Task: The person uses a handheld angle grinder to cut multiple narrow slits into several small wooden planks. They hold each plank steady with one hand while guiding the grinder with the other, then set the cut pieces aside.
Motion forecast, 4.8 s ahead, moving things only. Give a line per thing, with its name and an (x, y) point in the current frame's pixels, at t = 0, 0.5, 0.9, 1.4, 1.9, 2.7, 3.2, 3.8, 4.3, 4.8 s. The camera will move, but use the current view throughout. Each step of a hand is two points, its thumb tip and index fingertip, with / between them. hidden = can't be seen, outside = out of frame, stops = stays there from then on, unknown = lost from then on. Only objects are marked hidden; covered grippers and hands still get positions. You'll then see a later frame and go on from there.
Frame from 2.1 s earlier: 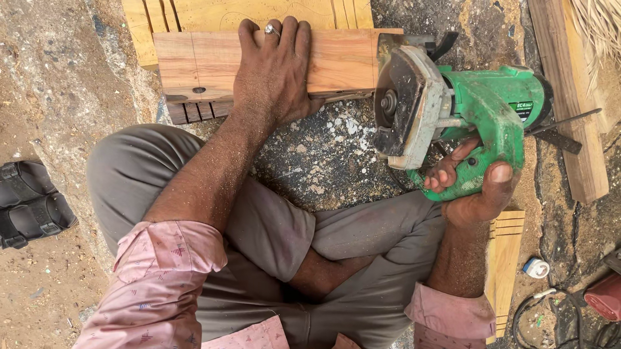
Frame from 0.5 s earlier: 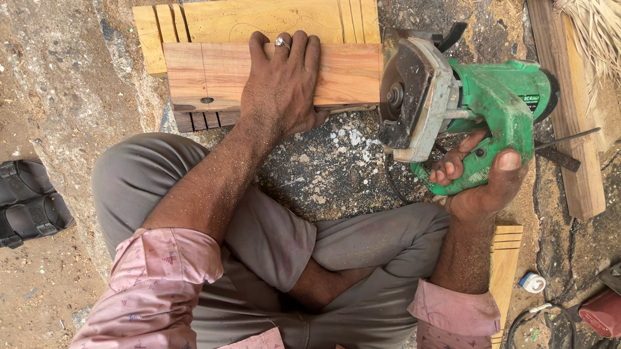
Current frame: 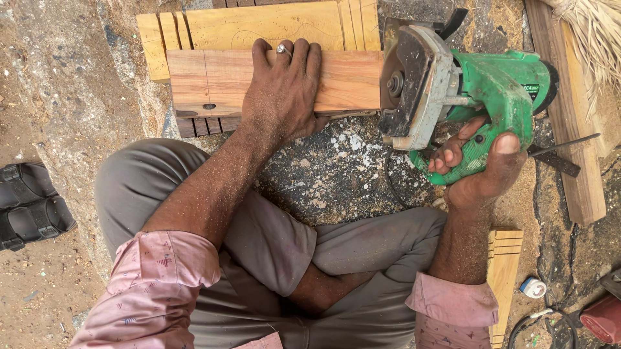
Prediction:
green handheld power cutter: (468, 97) (466, 90) (466, 105) (462, 77) (477, 49) (477, 118) (482, 67) (489, 133) (496, 52) (477, 155)
light reddish wooden plank: (288, 81) (287, 80) (286, 81) (286, 81) (286, 86) (284, 82) (286, 84) (288, 81) (288, 82) (310, 82)
left hand: (323, 120)/(309, 46) (324, 122)/(307, 46) (324, 123)/(308, 46) (325, 123)/(307, 45) (327, 122)/(305, 52) (321, 122)/(307, 47) (323, 120)/(305, 48) (324, 119)/(309, 45) (331, 118)/(308, 47) (341, 137)/(323, 44)
right hand: (513, 138)/(471, 132) (511, 133)/(465, 131) (512, 152)/(466, 146) (516, 122)/(467, 120) (546, 62)/(475, 68) (521, 169)/(476, 155) (553, 76)/(486, 70) (541, 182)/(487, 162) (609, 26)/(529, 25) (560, 183)/(558, 158)

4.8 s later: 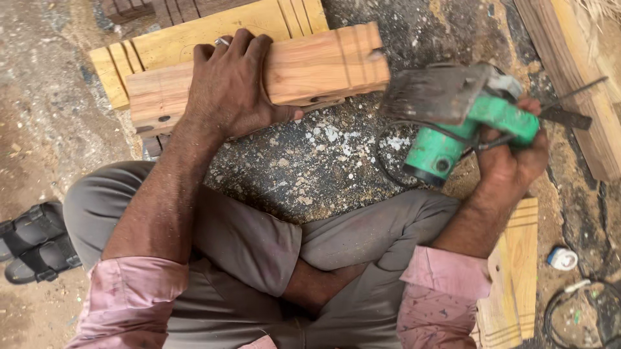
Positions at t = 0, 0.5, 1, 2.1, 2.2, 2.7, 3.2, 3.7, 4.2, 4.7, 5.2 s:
green handheld power cutter: (458, 116) (439, 122) (441, 122) (529, 108) (498, 107) (425, 114) (423, 108) (422, 104) (419, 97) (415, 82) (412, 69)
light reddish wooden plank: (258, 80) (320, 41) (196, 74) (256, 92) (252, 90) (248, 90) stops
left hand: (301, 125)/(262, 41) (324, 117)/(274, 19) (191, 50)/(201, 54) (295, 131)/(269, 54) (300, 126)/(268, 54) (301, 120)/(266, 52) (299, 120)/(265, 51) stops
right hand: (549, 126)/(538, 100) (514, 134)/(508, 113) (516, 130)/(509, 115) (607, 143)/(544, 132) (589, 134)/(515, 134) (498, 157)/(439, 157) (488, 155)/(436, 152) (484, 150)/(436, 150) (479, 139)/(433, 137) (475, 124)/(430, 126) (472, 102)/(427, 111)

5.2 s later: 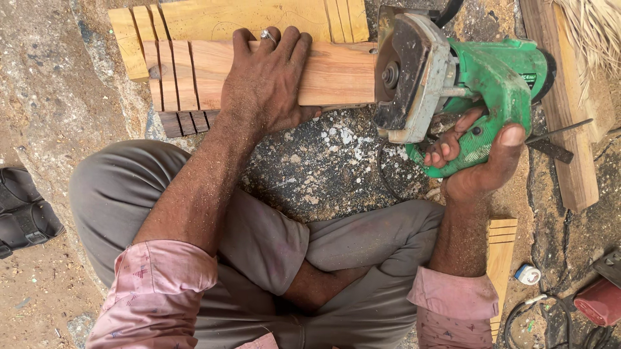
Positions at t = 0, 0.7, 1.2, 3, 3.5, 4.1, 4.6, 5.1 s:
green handheld power cutter: (462, 85) (452, 38) (466, 126) (450, 152) (449, 145) (467, 145) (446, 137) (438, 133)
light reddish wooden plank: (272, 75) (270, 75) (271, 75) (313, 115) (550, 342) (504, 285) (506, 263) (506, 263)
left hand: (317, 114)/(300, 36) (318, 116)/(296, 38) (318, 116)/(298, 36) (355, 154)/(326, 60) (513, 338)/outside (482, 336)/(488, 301) (456, 306)/(463, 294) outside
right hand: (524, 135)/(465, 132) (542, 42)/(466, 47) (518, 184)/(468, 167) (528, 163)/(497, 153) (502, 165)/(492, 144) (531, 162)/(521, 148) (511, 154)/(507, 140) (509, 147)/(504, 137)

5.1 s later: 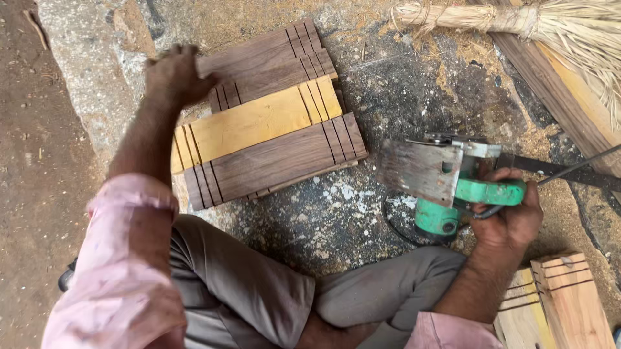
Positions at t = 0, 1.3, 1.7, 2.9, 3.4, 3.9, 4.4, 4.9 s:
green handheld power cutter: (448, 182) (453, 185) (459, 185) (430, 189) (431, 180) (430, 175) (426, 169) (418, 160)
dark brown wooden plank: (247, 58) (261, 142) (260, 135) (276, 158) stops
left hand: (223, 76)/(196, 48) (169, 193)/(214, 214) (277, 173)/(238, 120) (296, 189)/(276, 126) unknown
right hand: (536, 182)/(518, 173) (540, 185)/(518, 174) (545, 182)/(531, 177) (496, 237)/(449, 232) (498, 228)/(453, 222) (496, 223)/(453, 214) (491, 214)/(451, 208) (476, 201)/(442, 198)

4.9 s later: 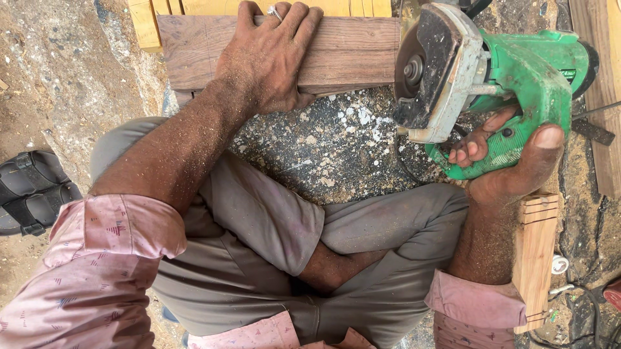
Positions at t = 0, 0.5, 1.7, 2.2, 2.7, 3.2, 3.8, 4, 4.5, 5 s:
green handheld power cutter: (491, 87) (495, 63) (497, 124) (508, 68) (499, 40) (488, 122) (466, 115) (468, 116) (465, 117) (529, 119)
dark brown wooden plank: (289, 52) (289, 54) (284, 55) (286, 56) (287, 55) (319, 56) (366, 58) (373, 59) (242, 50) (275, 46)
left hand: (306, 102)/(311, 6) (304, 103)/(310, 5) (304, 100)/(303, 12) (303, 103)/(305, 11) (313, 107)/(304, 15) (319, 118)/(317, 21) (362, 123)/(352, 28) (365, 127)/(354, 22) (275, 35)/(248, 36) (319, 94)/(300, 75)
right hand: (558, 145)/(496, 136) (564, 119)/(500, 116) (568, 181)/(511, 161) (567, 105)/(517, 95) outside (564, 135)/(565, 130) (546, 133)/(540, 124) (544, 135)/(538, 125) (543, 134)/(539, 122) outside/(585, 133)

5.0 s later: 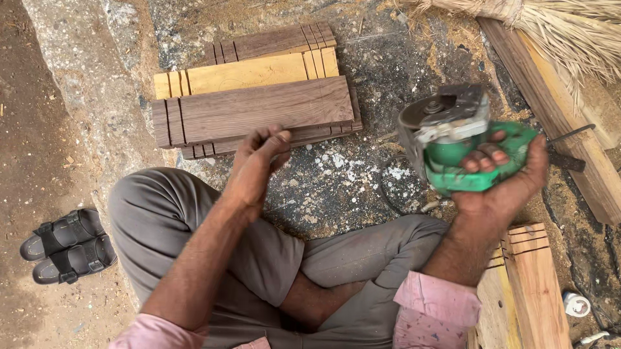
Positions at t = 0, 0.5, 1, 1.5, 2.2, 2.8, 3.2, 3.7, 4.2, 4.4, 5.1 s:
green handheld power cutter: (461, 141) (439, 131) (402, 133) (399, 125) (394, 115) (387, 102) (385, 88) (377, 66) (406, 123) (409, 130) (391, 62)
dark brown wooden plank: (252, 111) (266, 112) (258, 119) (261, 117) (260, 118) stops
left hand: (284, 137)/(275, 130) (304, 151)/(276, 85) stops
right hand: (543, 147)/(505, 143) (492, 152)/(462, 153) (441, 158)/(417, 164) (429, 151)/(418, 153) (426, 138)/(415, 143) (419, 118)/(408, 129) (415, 101)/(404, 117) (404, 61)/(395, 73) (451, 141)/(429, 135) (444, 152)/(425, 156) (418, 55)/(402, 70)

